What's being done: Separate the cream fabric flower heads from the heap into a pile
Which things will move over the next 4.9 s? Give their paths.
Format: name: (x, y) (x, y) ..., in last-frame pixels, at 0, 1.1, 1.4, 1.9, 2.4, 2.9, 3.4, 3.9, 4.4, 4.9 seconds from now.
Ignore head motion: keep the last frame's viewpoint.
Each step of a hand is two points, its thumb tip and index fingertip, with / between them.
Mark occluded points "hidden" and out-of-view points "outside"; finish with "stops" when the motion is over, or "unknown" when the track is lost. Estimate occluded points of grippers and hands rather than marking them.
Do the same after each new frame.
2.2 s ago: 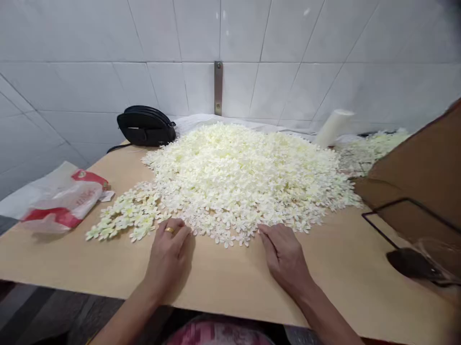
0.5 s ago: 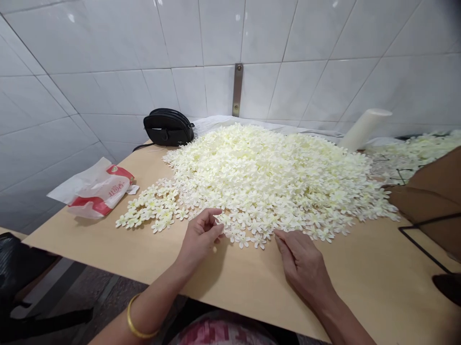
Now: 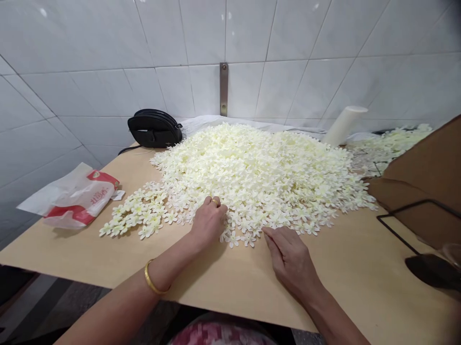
left hand: (223, 214)/(225, 222) (238, 204)/(239, 209) (259, 211)/(262, 213) (262, 211)/(258, 212) (257, 210)/(252, 213) (234, 204)/(230, 202) (220, 216)/(220, 223) (219, 264)/(225, 261) (205, 223)/(213, 224) (215, 204)/(217, 207)
right hand: (270, 239)/(261, 232) (272, 227)/(264, 227) (266, 209)/(262, 217) (267, 210)/(266, 221) (266, 211)/(264, 223) (262, 216)/(257, 220) (270, 217)/(263, 218) (272, 249)/(267, 244) (275, 246)/(269, 243) (281, 244)/(272, 246)

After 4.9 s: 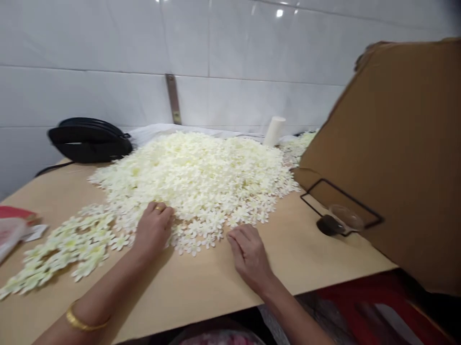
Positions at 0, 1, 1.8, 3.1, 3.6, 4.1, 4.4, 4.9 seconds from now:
cream fabric flower head: hidden hidden (186, 189) (178, 192) (177, 192) (177, 201) (181, 198) (181, 200)
left hand: (173, 216)/(177, 219) (176, 201)/(176, 206) (192, 190)/(189, 193) (188, 191)/(184, 198) (185, 192)/(182, 197) (182, 190)/(182, 196) (185, 192)/(184, 201) (182, 189)/(187, 198)
right hand: (235, 239)/(229, 242) (218, 222)/(217, 231) (195, 194)/(202, 203) (201, 162)/(200, 168) (193, 183)/(191, 189) (190, 187)/(196, 194) (189, 168)/(190, 172) (189, 185)/(192, 194)

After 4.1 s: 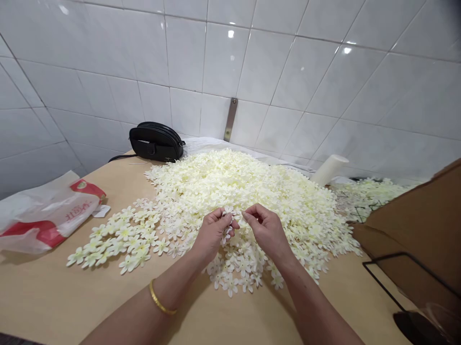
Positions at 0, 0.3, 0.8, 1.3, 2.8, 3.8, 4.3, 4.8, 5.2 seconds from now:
left hand: (236, 214)/(233, 219) (238, 217)/(233, 226) (237, 214)/(238, 224) (214, 200)/(235, 211) (220, 202)/(234, 213) (232, 211)/(234, 221) (228, 224)/(226, 233) (211, 267)/(209, 279) (235, 297)/(243, 303)
right hand: (244, 213)/(248, 222) (245, 192)/(243, 196) (241, 211)/(242, 221) (244, 219)/(241, 224) (244, 236)/(231, 231) (244, 183)/(238, 180) (280, 233)/(272, 232) (317, 257)/(309, 254) (321, 269)/(312, 266)

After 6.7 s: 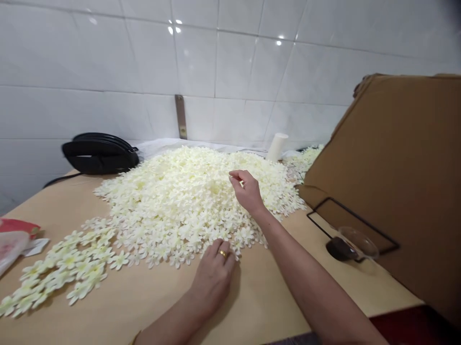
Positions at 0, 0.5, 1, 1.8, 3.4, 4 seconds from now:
left hand: (229, 262)/(233, 267) (230, 263)/(238, 274) (203, 209)/(201, 220) (214, 266)/(221, 254) (209, 221)/(206, 226) (207, 215)/(208, 221)
right hand: (233, 180)/(229, 177) (267, 227)/(263, 232) (247, 205)/(245, 210) (262, 202)/(258, 208) (207, 188)/(209, 188) (255, 217)/(251, 222)

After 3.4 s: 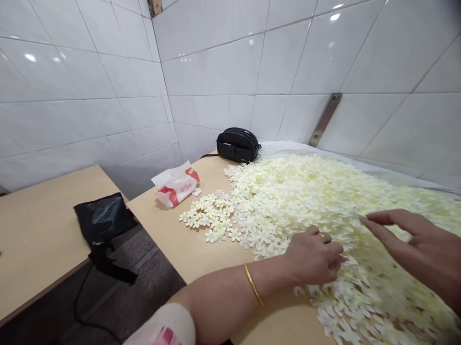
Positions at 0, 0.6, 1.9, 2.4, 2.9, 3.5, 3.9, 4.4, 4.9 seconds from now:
left hand: (344, 261)/(333, 262) (351, 254)/(346, 261) (343, 258)/(343, 259) (333, 251)/(334, 261) (337, 242)/(337, 251) (333, 268)/(330, 226) (320, 284)/(325, 248) (328, 296)/(336, 266) (333, 322)/(337, 321)
right hand: (364, 219)/(365, 220) outside (405, 290)/(390, 286) (397, 281)/(393, 286) (396, 207)/(392, 203) outside (374, 307)/(389, 281) outside/(412, 316) (369, 323)/(356, 304)

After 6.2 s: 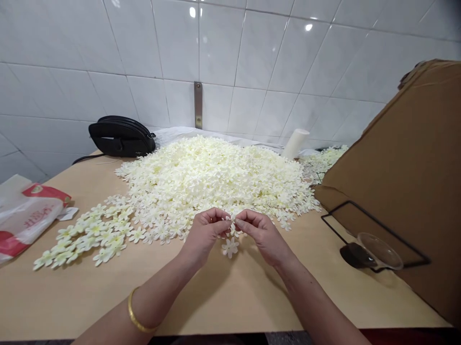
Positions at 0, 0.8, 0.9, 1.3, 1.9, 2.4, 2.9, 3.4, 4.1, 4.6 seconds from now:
cream fabric flower head: hidden hidden hidden hidden hidden hidden (245, 211) (244, 210) (229, 212) (232, 214)
left hand: (234, 221)/(231, 222) (221, 195)/(221, 203) (222, 195)/(223, 203) (226, 199)/(226, 206) (220, 203)/(216, 214) (224, 208)/(222, 219) (223, 212)/(221, 221) (224, 213)/(224, 221) (229, 213)/(226, 221) (230, 214)/(228, 221)
right hand: (235, 220)/(235, 227) (236, 205)/(229, 204) (236, 208)/(225, 204) (238, 210)/(227, 207) (238, 213)/(238, 210) (240, 213)/(237, 215) (243, 211)/(243, 210) (243, 208)/(243, 211) (234, 206)/(233, 216) (237, 205)/(239, 218)

